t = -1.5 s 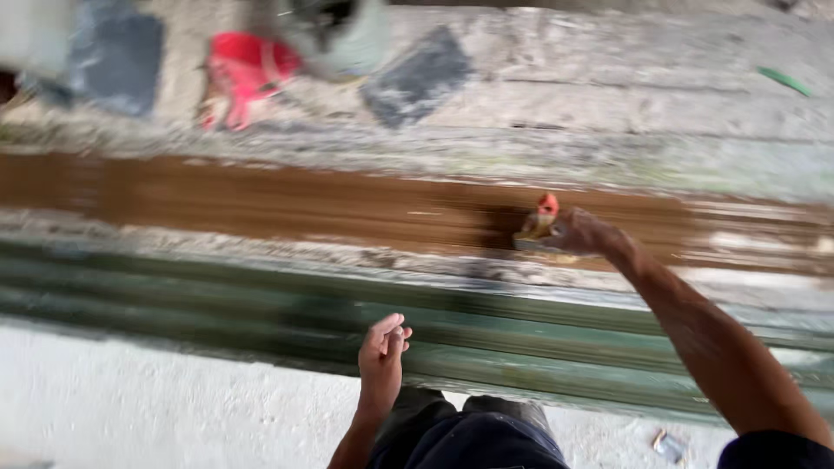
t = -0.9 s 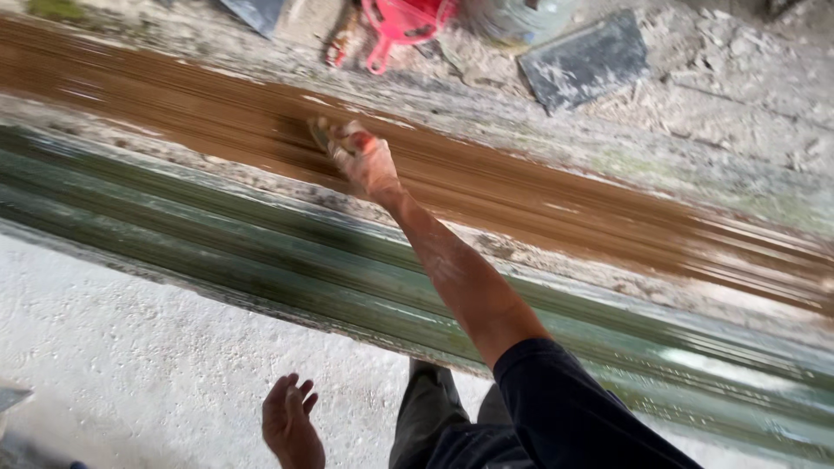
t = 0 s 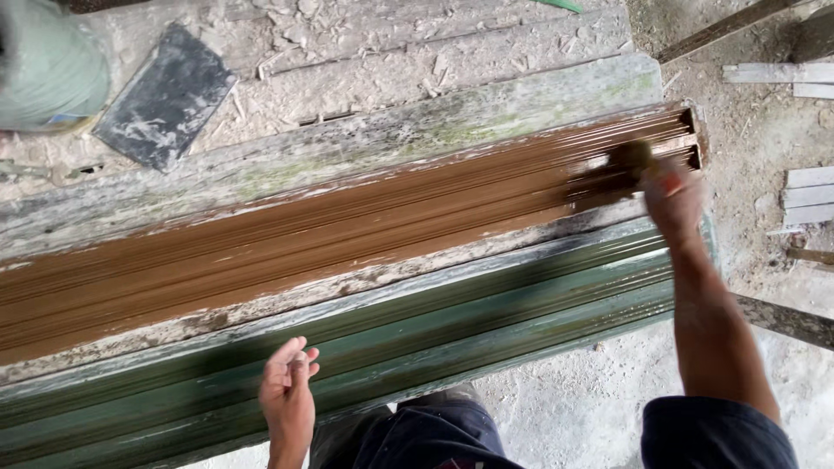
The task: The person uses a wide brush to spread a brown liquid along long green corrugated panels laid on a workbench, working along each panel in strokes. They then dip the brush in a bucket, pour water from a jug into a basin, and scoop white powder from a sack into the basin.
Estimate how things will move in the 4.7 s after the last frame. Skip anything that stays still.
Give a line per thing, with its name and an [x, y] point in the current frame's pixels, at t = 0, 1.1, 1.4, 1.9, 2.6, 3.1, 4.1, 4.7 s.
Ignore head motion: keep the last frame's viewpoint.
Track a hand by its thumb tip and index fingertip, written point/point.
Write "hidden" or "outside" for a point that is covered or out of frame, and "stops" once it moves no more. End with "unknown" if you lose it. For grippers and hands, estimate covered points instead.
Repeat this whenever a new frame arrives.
wide brush with red-tipped handle: [645, 167] outside [21, 251] [459, 176] [675, 113] [485, 125] outside outside
left hand: [301, 359]/[299, 343] outside outside [156, 431]/[146, 418] [310, 392]/[303, 376] [261, 444]/[255, 431] outside outside
right hand: [648, 163]/[654, 173] outside outside/[9, 239] [466, 185]/[461, 171] [661, 115]/[683, 97] [467, 134]/[477, 112] outside outside

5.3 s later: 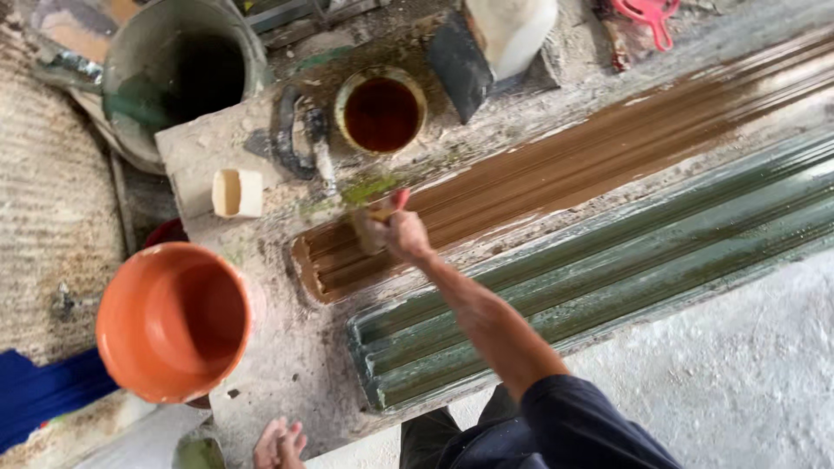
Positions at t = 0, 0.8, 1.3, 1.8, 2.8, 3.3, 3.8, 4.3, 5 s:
wide brush with red-tipped handle: [378, 220] [471, 221] [533, 221] [370, 266] outside [805, 126] [569, 251] [406, 279] [653, 198]
left hand: [278, 423]/[267, 414] [427, 341]/[418, 327] [404, 366]/[400, 353] [338, 420]/[328, 411] [522, 276]/[511, 265] [565, 328]/[554, 314] [424, 452]/[415, 439] outside outside
right hand: [369, 220]/[377, 230] outside [521, 219]/[532, 212] [365, 275]/[368, 257] outside [805, 138]/[799, 128] [548, 242]/[566, 239] [396, 294]/[387, 282] [656, 201]/[645, 182]

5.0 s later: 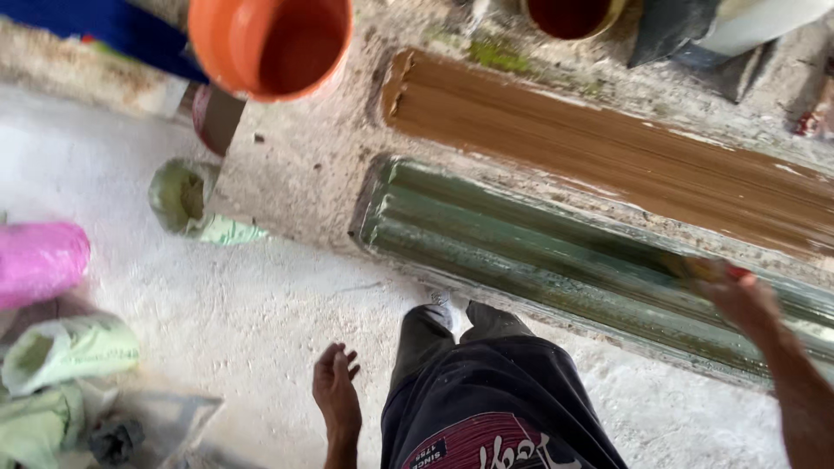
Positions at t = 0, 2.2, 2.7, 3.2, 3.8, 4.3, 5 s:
wide brush with red-tipped handle: [697, 270] [736, 316] outside [592, 321] [396, 223] [473, 249] outside
left hand: [339, 355]/[338, 345] [474, 271]/[476, 257] [444, 277]/[446, 263] [437, 271]/[442, 260] [292, 291]/[296, 278] [328, 288]/[331, 274] [471, 268]/[475, 257]
right hand: [697, 274]/[703, 253] [747, 313]/[751, 317] outside [602, 323]/[605, 324] [398, 227]/[402, 216] [472, 249]/[473, 243] outside

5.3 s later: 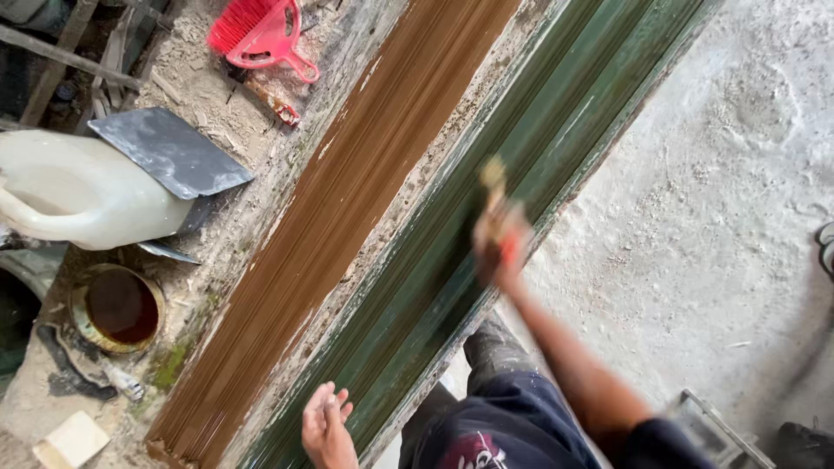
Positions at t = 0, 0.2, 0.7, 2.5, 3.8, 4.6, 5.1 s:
wide brush with red-tipped handle: [498, 208] [423, 315] [597, 54] [422, 246] [259, 412] [617, 52] [395, 393]
left hand: [331, 401]/[325, 388] [325, 380]/[320, 368] [324, 418]/[318, 407] outside outside [320, 461]/[315, 447] outside
right hand: [492, 199]/[499, 197] [436, 293]/[432, 289] [578, 51]/[584, 45] [412, 259]/[406, 245] [259, 427]/[256, 403] [600, 44]/[610, 38] [396, 397]/[388, 383]

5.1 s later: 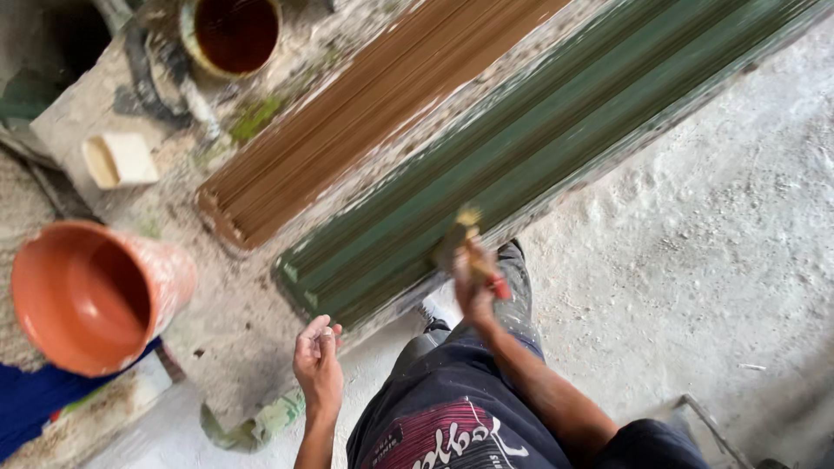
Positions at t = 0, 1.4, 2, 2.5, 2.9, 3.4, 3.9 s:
wide brush with red-tipped handle: [470, 250] [609, 123] [602, 145] [328, 327] [521, 209] outside [674, 117]
left hand: [326, 332]/[325, 320] [374, 300]/[370, 289] [376, 316]/[372, 306] [326, 414]/[320, 404] [360, 333]/[353, 320] [490, 229]/[480, 217] [550, 141]/[539, 132]
right hand: [473, 253]/[466, 239] [610, 141]/[616, 128] [593, 138]/[619, 158] [332, 330]/[300, 329] [533, 214]/[497, 217] outside [680, 114]/[682, 98]

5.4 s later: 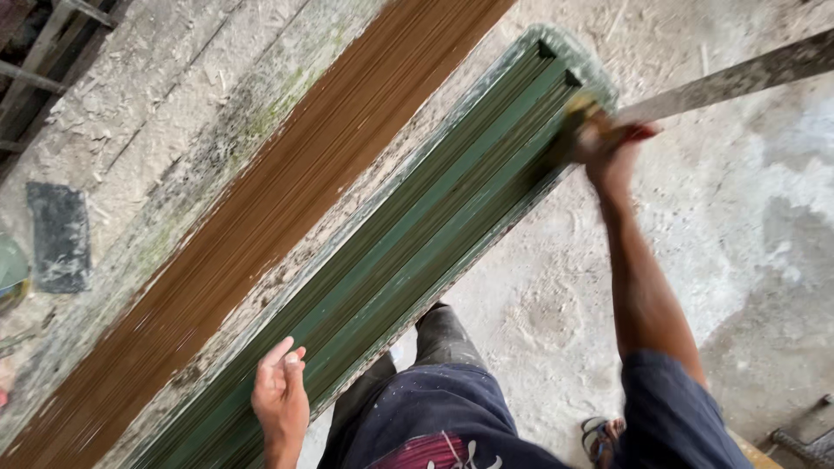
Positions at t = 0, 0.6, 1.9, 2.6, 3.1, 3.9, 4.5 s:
wide brush with red-tipped handle: [594, 132] [624, 93] [272, 408] [631, 57] [410, 249] [280, 375] [568, 65]
left hand: [294, 360]/[289, 342] [296, 378]/[292, 363] outside [278, 432]/[273, 419] [274, 447]/[270, 435] outside [279, 428]/[273, 418]
right hand: [591, 115]/[594, 107] [600, 104]/[604, 103] [284, 415]/[275, 403] [602, 51]/[603, 61] [398, 260]/[411, 252] [295, 375]/[259, 385] [568, 75]/[566, 67]

